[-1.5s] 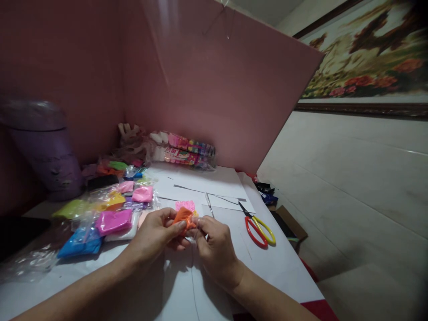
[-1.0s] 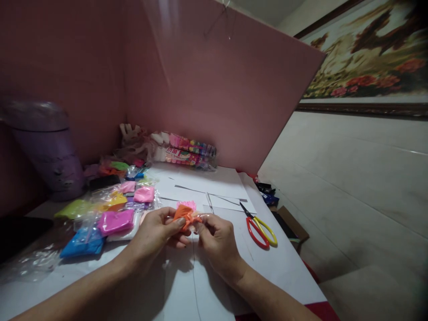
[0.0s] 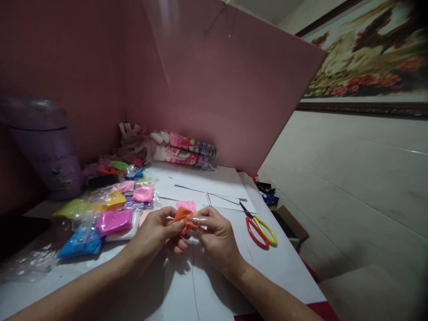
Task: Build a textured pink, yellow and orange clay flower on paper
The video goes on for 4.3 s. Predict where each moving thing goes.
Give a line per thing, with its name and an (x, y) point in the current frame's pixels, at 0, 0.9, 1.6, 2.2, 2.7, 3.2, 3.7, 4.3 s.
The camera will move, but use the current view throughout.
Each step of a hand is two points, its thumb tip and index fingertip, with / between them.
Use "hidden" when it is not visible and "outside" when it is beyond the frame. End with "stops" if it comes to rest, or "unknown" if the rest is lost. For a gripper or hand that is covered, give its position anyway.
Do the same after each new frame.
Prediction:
clear bag of orange clay: (183, 218) (181, 217) (181, 216) (182, 218) (172, 211) stops
left hand: (192, 219)/(185, 221) (188, 216)/(180, 221) (187, 214)/(179, 219) (189, 216)/(181, 221) (178, 210)/(172, 211) (176, 211)/(172, 211) (178, 208)/(173, 209) (177, 208)/(174, 207)
right hand: (188, 228)/(185, 220) (190, 228)/(186, 224) (197, 221)/(193, 224) (192, 226)/(187, 227) (205, 209)/(202, 211) (209, 204)/(207, 209) (209, 205)/(206, 200) (210, 204)/(204, 202)

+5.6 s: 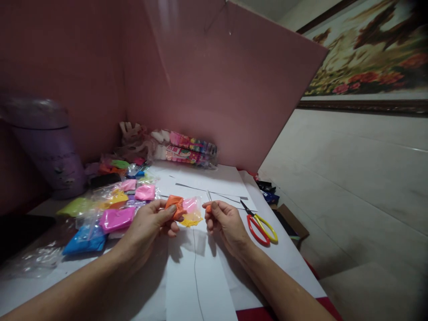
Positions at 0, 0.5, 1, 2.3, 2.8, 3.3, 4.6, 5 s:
clear bag of orange clay: (176, 207) (177, 208) (162, 192) (164, 195) (165, 196) (165, 197) (174, 238) (181, 239)
small piece of orange clay: (209, 209) (216, 208) (223, 206) hidden hidden hidden hidden hidden
left hand: (178, 207)/(177, 208) (178, 203)/(178, 209) (163, 192)/(165, 193) (165, 194)/(167, 196) (165, 195)/(167, 197) (167, 195)/(168, 197) (191, 211)/(185, 218) (193, 217)/(189, 220)
right hand: (212, 200)/(204, 207) (208, 203)/(204, 206) (213, 202)/(214, 192) (210, 202)/(208, 204) (212, 200)/(212, 207) (215, 199)/(208, 209) (195, 221)/(195, 230) (197, 217)/(200, 225)

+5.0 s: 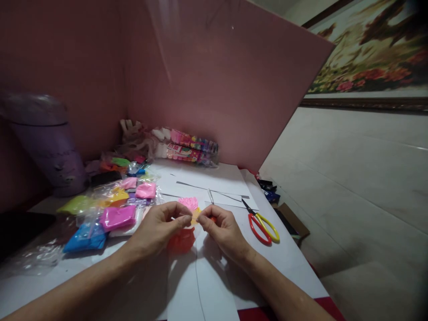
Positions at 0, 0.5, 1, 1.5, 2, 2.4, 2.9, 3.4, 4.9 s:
clear bag of orange clay: (182, 238) (184, 241) (185, 241) (185, 244) (187, 236) (190, 238) (191, 244) (189, 245) (188, 241)
left hand: (194, 216)/(190, 219) (193, 221)/(192, 228) (194, 221)/(191, 227) (194, 223)/(191, 228) (193, 219)/(189, 224) (196, 221)/(193, 223) (198, 221)/(193, 227) (196, 223)/(193, 228) (196, 218)/(190, 226)

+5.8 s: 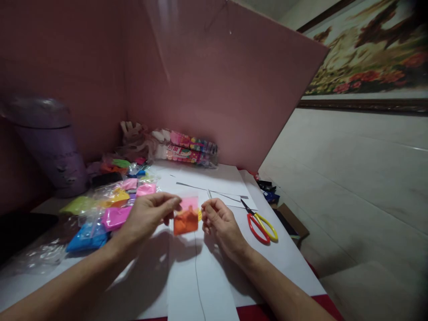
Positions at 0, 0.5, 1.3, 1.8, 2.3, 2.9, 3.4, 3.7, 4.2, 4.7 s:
clear bag of orange clay: (186, 219) (145, 175) stops
left hand: (183, 199)/(181, 204) (155, 178)/(150, 172) (191, 204)/(193, 203) (185, 201)/(185, 204) (190, 205)/(186, 205) (187, 200)/(185, 211) (187, 202)/(189, 196) (190, 207)/(182, 210) (184, 197)/(186, 200) (189, 203)/(190, 200)
right hand: (205, 207)/(204, 211) (203, 209)/(201, 214) (200, 215)/(195, 215) (206, 207)/(201, 209) stops

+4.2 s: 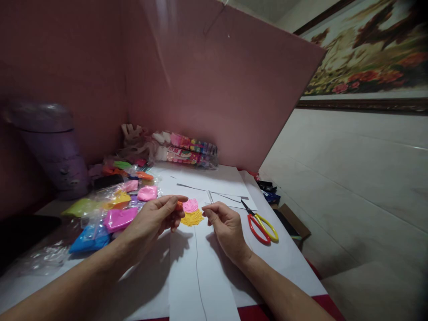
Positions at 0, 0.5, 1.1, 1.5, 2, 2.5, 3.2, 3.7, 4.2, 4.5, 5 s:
small piece of orange clay: (179, 206) (183, 210) (184, 204) (182, 209) (178, 207) (182, 209) (185, 211) (190, 217) (189, 218) (187, 220) (191, 222)
left hand: (184, 198)/(187, 201) (189, 204)/(190, 201) (187, 203)/(192, 200) (192, 208)/(189, 213) (189, 205)/(187, 209) (191, 208)/(190, 207) (192, 209)/(194, 208) (196, 214)/(192, 216) (194, 218)/(197, 211) (199, 224)/(198, 216) (198, 222)/(190, 221)
right hand: (207, 210)/(202, 211) (207, 210)/(202, 212) (206, 210)/(202, 212) (207, 210)/(202, 212) (206, 210)/(202, 213) (206, 210)/(202, 212) (205, 211)/(201, 214) (198, 223)/(190, 219) (199, 222)/(193, 222) (198, 223)/(193, 224) (193, 230)/(188, 221)

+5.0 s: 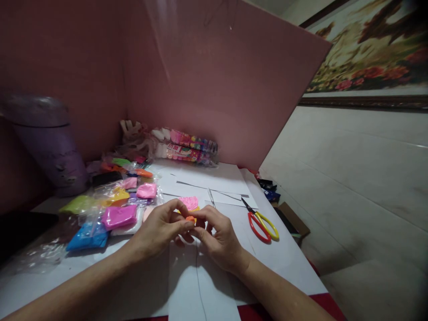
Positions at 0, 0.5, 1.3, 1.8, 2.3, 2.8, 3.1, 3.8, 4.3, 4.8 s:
left hand: (198, 220)/(189, 219) (199, 219)/(192, 220) (198, 220)/(193, 220) (198, 218)/(194, 220) (197, 213)/(195, 218) (196, 215)/(196, 213) (199, 220)/(193, 225) (198, 220)/(192, 224) (197, 217)/(195, 219) (193, 219)/(193, 222)
right hand: (192, 228)/(188, 219) (197, 224)/(195, 220) (200, 222)/(199, 217) (195, 225)/(195, 224) (197, 222)/(196, 220) (195, 222)/(197, 220) (194, 227)/(190, 223) (195, 223)/(193, 222) (196, 222)/(197, 216) (194, 225)/(191, 223)

